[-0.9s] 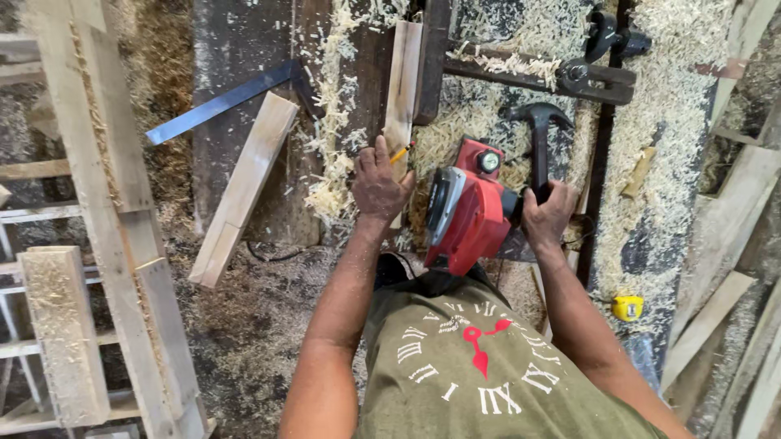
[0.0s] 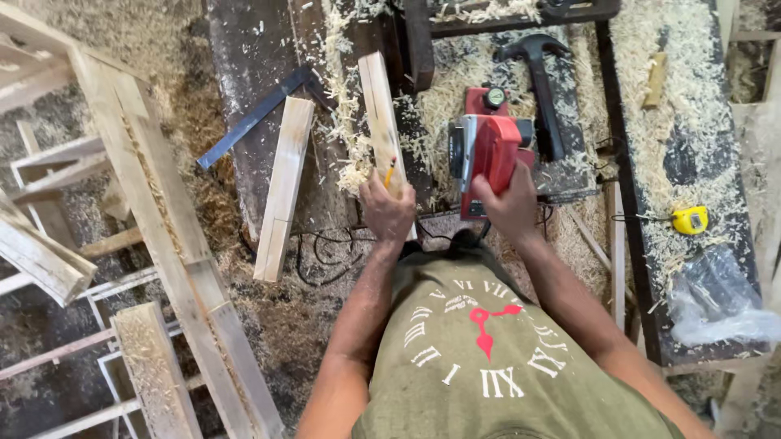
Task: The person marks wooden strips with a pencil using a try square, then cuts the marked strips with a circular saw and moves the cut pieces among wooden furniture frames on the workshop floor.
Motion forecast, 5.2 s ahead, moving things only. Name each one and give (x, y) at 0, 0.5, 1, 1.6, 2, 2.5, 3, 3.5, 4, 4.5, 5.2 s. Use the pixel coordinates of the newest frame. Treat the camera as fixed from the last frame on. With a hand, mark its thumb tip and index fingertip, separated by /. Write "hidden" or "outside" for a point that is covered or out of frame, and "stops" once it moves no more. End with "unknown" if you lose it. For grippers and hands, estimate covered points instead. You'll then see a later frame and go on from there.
pale wooden strip: (384, 137) (416, 170) stops
pale wooden strip: (284, 189) (284, 189) (307, 183) (350, 179) (381, 165) (377, 173) stops
metal try square: (259, 113) (259, 113) (259, 113) (259, 113) (259, 113) (279, 97) (270, 52) (444, 86) (449, 116) stops
yellow pencil: (389, 174) (335, 206) (285, 235) (349, 232) (394, 216) (234, 132) (212, 139) (406, 132) (429, 169) (527, 265) (664, 243)
left hand: (405, 183)/(375, 168) (380, 199)/(355, 191) (313, 237)/(285, 235) (376, 236)/(351, 223) (418, 227)/(391, 206) (263, 126)/(245, 128) (251, 121)/(249, 135) (419, 110)/(420, 124) (414, 172)/(413, 158) (472, 264)/(474, 254) (419, 272)/(413, 265)
right hand: (481, 178)/(508, 155) (509, 182)/(531, 162) (489, 273)/(496, 257) (433, 260)/(448, 256) (442, 293)/(456, 284) (449, 325)/(458, 322) (441, 303)/(444, 302) (456, 289)/(462, 286) (491, 305)/(497, 298) (492, 255)/(478, 254) (673, 215)/(678, 223)

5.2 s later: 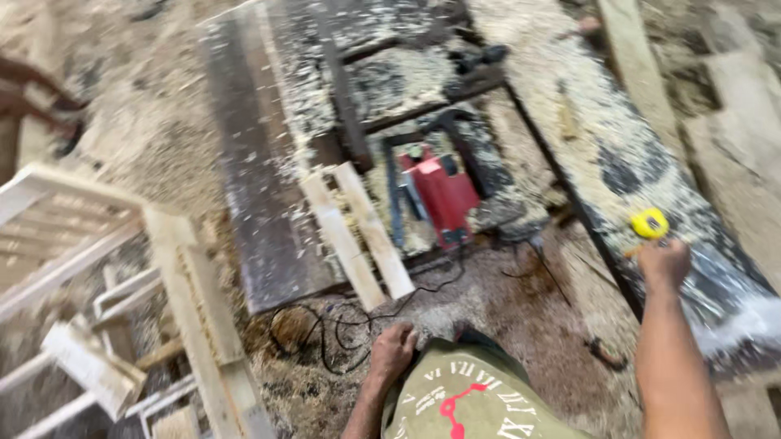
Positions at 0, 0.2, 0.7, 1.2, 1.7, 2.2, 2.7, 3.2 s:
pale wooden strip: (372, 230) (372, 230) (373, 230) (380, 240) (414, 241) (422, 231) (320, 251) (332, 234)
pale wooden strip: (343, 241) (343, 241) (340, 247) (300, 259) (341, 268) (325, 239) (348, 220) (348, 220)
left hand: (415, 331)/(410, 326) (371, 315)/(361, 317) (366, 271)/(373, 278) (334, 298)/(325, 305) (349, 322)/(344, 312) (375, 260)/(369, 265) (352, 341)/(347, 336) (303, 437)/outside
right hand: (647, 226)/(658, 233) (555, 260)/(564, 263) (393, 257)/(399, 261) (399, 277)/(414, 272) (439, 291)/(454, 289) (457, 280)/(467, 280) (357, 263)/(373, 255) (342, 262)/(344, 241)

